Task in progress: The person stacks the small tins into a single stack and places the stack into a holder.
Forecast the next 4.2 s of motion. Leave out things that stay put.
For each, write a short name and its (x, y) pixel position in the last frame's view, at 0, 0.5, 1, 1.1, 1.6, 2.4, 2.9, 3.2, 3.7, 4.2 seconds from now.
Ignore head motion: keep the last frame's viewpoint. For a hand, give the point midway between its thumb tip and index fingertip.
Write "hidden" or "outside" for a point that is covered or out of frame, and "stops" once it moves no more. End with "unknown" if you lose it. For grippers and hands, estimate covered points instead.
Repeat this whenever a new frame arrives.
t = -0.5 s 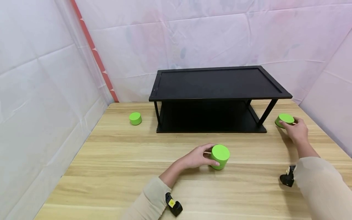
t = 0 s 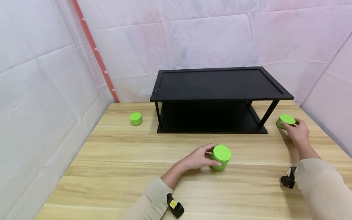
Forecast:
small round green tin: (285, 122) (286, 122) (287, 123) (287, 123) (289, 124) (293, 125) (293, 124) (294, 123) (293, 123) (291, 123)
right hand: (296, 120) (296, 121) (297, 122) (298, 122) (300, 123) (303, 124) (300, 123) (303, 123) (303, 122) (299, 124)

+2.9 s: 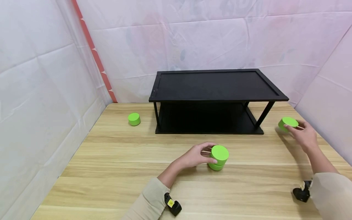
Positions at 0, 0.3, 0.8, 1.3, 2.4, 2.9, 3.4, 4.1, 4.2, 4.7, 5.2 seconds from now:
small round green tin: (288, 125) (289, 124) (288, 124) (286, 124) (283, 124) (283, 124) (281, 125) (278, 125) (277, 125) (272, 124) (266, 124)
right hand: (295, 124) (298, 124) (297, 123) (294, 125) (291, 122) (290, 123) (290, 125) (287, 124) (286, 124) (281, 124) (276, 124)

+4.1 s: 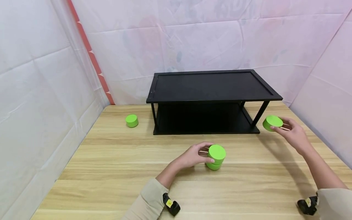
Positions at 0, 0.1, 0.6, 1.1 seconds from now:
small round green tin: (273, 123) (272, 124) (267, 123) (262, 123)
right hand: (282, 123) (281, 123) (276, 122) (271, 123)

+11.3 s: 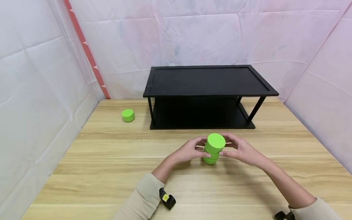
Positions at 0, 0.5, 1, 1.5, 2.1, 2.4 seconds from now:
left hand: (215, 148) (215, 148) (215, 148) (211, 146) (190, 136) (177, 131)

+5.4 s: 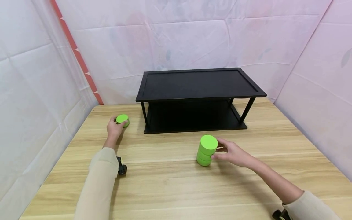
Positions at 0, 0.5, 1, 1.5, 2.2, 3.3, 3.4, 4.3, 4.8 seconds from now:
small round green tin: (123, 120) (122, 121) (123, 123) (123, 124) (124, 125) (127, 127) (127, 127) (132, 129) (135, 130)
left hand: (123, 119) (121, 120) (123, 121) (123, 122) (123, 123) (126, 125) (127, 125) (132, 127) (135, 128)

